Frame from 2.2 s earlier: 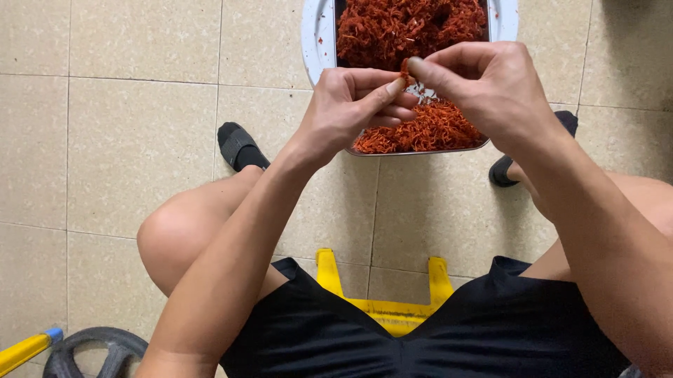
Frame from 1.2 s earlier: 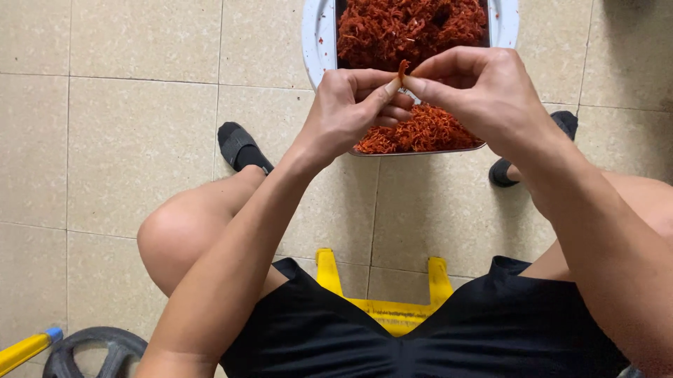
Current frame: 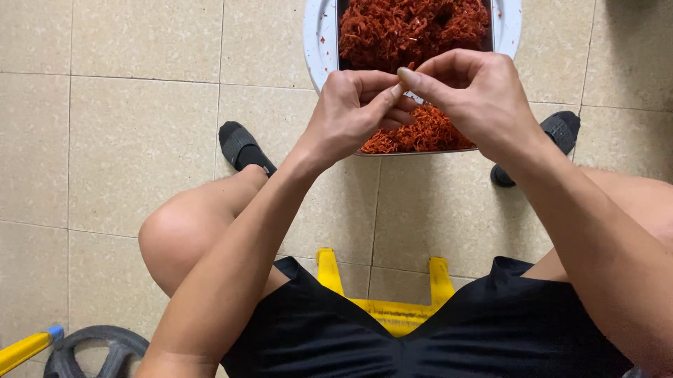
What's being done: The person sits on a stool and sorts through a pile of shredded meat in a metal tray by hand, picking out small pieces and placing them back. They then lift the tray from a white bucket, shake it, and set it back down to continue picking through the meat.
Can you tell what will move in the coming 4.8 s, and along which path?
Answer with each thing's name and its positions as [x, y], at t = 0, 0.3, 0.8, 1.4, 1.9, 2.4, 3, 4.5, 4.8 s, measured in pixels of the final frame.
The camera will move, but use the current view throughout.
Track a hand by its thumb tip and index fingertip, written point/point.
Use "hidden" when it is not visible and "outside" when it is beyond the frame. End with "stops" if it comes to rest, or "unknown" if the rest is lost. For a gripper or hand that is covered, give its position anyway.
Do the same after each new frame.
small clump of red shredded meat: [405, 81] [406, 82] [407, 88] [394, 73] [400, 73] [405, 81] [404, 71] [395, 71] [405, 82]
left hand: [400, 86]/[413, 84] [399, 88]/[411, 84] [400, 92]/[412, 90] [384, 77]/[391, 77] [385, 75]/[399, 72] [399, 90]/[407, 82] [397, 80]/[408, 73] [392, 78]/[399, 71] [401, 88]/[413, 84]
right hand: [410, 79]/[416, 76] [409, 77]/[413, 82] [412, 78]/[412, 87] [427, 65]/[421, 77] [428, 72]/[416, 52] [421, 83]/[407, 68] [416, 73]/[417, 77] [425, 75]/[424, 69] [414, 80]/[412, 71]

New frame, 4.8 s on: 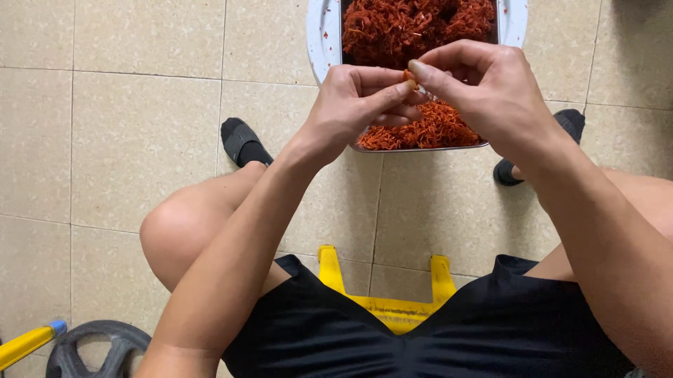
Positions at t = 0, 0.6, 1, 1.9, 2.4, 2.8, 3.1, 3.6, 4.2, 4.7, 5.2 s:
small clump of red shredded meat: [409, 78] [414, 76] [404, 65] [407, 75] [415, 72] [410, 80] [412, 82] [409, 80] [415, 76] [405, 73] [413, 76]
left hand: [405, 83]/[417, 80] [402, 81]/[416, 80] [392, 66]/[404, 68] [405, 78]/[415, 75] [405, 77]/[414, 71] [404, 83]/[412, 77] [406, 85]/[411, 81] [406, 85]/[413, 80] [400, 78]/[413, 73] [406, 77]/[420, 73] [404, 79]/[415, 69]
right hand: [419, 76]/[417, 67] [425, 61]/[421, 70] [419, 67]/[421, 73] [414, 74]/[421, 77] [422, 63]/[420, 68] [418, 68]/[421, 66] [419, 73]/[427, 72] [418, 76]/[424, 71] [432, 65]/[426, 65] [415, 70]/[416, 76] [419, 66]/[417, 72]

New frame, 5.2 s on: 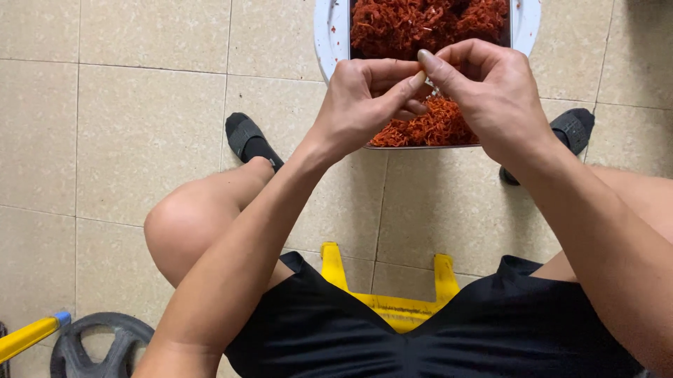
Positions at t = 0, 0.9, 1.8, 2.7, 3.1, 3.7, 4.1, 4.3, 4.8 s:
small clump of red shredded meat: [424, 71] [416, 58] [416, 74] [410, 75] hidden hidden hidden hidden hidden
left hand: [415, 74]/[426, 64] [406, 61]/[417, 57] [408, 77]/[419, 74] [405, 83]/[411, 78] [396, 99]/[392, 96] [391, 61]/[407, 56] [373, 25]/[391, 24] [352, 14]/[383, 11] [407, 38]/[423, 23]
right hand: [430, 60]/[428, 67] [437, 54]/[435, 52] [419, 65]/[424, 68] [416, 76]/[423, 81] [444, 81]/[441, 76] [445, 97]/[435, 90] [426, 84]/[416, 74] [437, 115]/[418, 77] [430, 100]/[429, 55]

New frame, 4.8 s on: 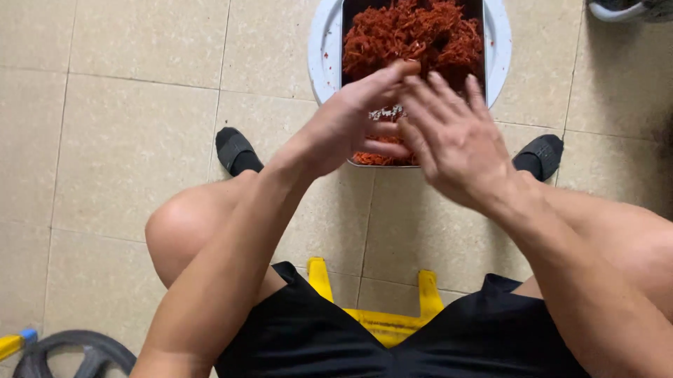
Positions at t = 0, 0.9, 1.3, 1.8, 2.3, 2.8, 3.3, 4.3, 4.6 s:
left hand: [393, 69]/[408, 56] [391, 17]/[443, 7] [499, 83]/[578, 44] [258, 50]/[300, 35] [507, 212]/[504, 184] [641, 360]/[648, 338] [492, 163]/[507, 169] [418, 50]/[450, 67] [412, 60]/[439, 74]
right hand: [415, 124]/[413, 84] [369, 163]/[370, 161] [356, 166]/[355, 161] [314, 218]/[310, 203] outside outside [479, 62]/[478, 28] [432, 97]/[433, 73] [436, 77]/[435, 73]

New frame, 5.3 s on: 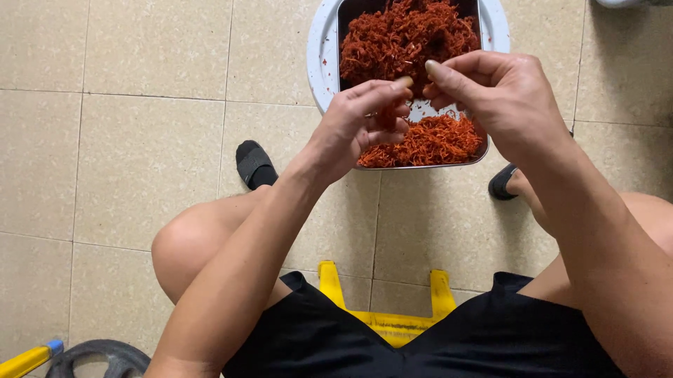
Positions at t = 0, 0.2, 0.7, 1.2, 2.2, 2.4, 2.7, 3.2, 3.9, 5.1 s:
small clump of red shredded meat: [389, 111] [397, 113] [406, 101] [414, 92] [415, 96] [413, 93] [412, 95] [409, 100] [406, 107] [409, 97]
left hand: [395, 87]/[408, 91] [413, 99]/[420, 90] [406, 94]/[417, 92] [406, 94]/[416, 88] [413, 97]/[418, 92] [408, 93]/[414, 88] [411, 96]/[417, 93] [401, 98]/[409, 95] [392, 106]/[402, 74] [398, 98]/[405, 95]
right hand: [439, 72]/[433, 77] [432, 73]/[424, 81] [432, 68]/[425, 82] [424, 82]/[425, 79] [422, 90]/[422, 98] [438, 70]/[430, 80] [419, 88]/[423, 91] [438, 85]/[439, 77] [434, 84]/[422, 100] [428, 86]/[422, 89]

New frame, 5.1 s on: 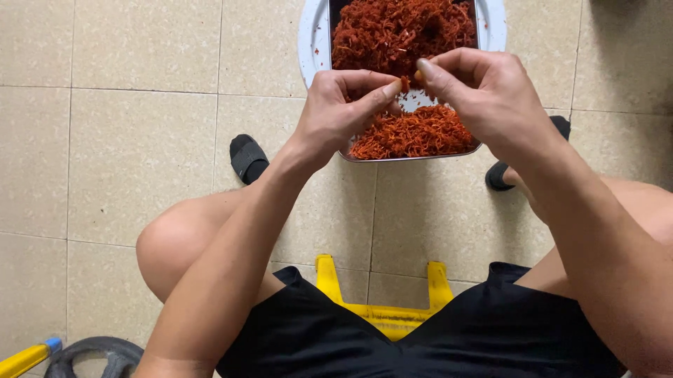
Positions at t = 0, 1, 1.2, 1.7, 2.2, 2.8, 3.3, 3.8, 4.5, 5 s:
left hand: [394, 87]/[401, 83] [401, 97]/[406, 89] [406, 96]/[411, 85] [398, 93]/[402, 86] [395, 88]/[401, 86] [399, 95]/[405, 88] [391, 84]/[400, 88] [399, 91]/[410, 91] [397, 82]/[408, 80] [400, 88]/[408, 81]
right hand: [424, 73]/[418, 76] [421, 79]/[422, 90] [418, 84]/[420, 93] [418, 84]/[417, 92] [416, 79]/[417, 85] [423, 76]/[423, 83] [414, 83]/[418, 84] [416, 81]/[413, 76] [417, 77]/[416, 81] [416, 79]/[413, 82]

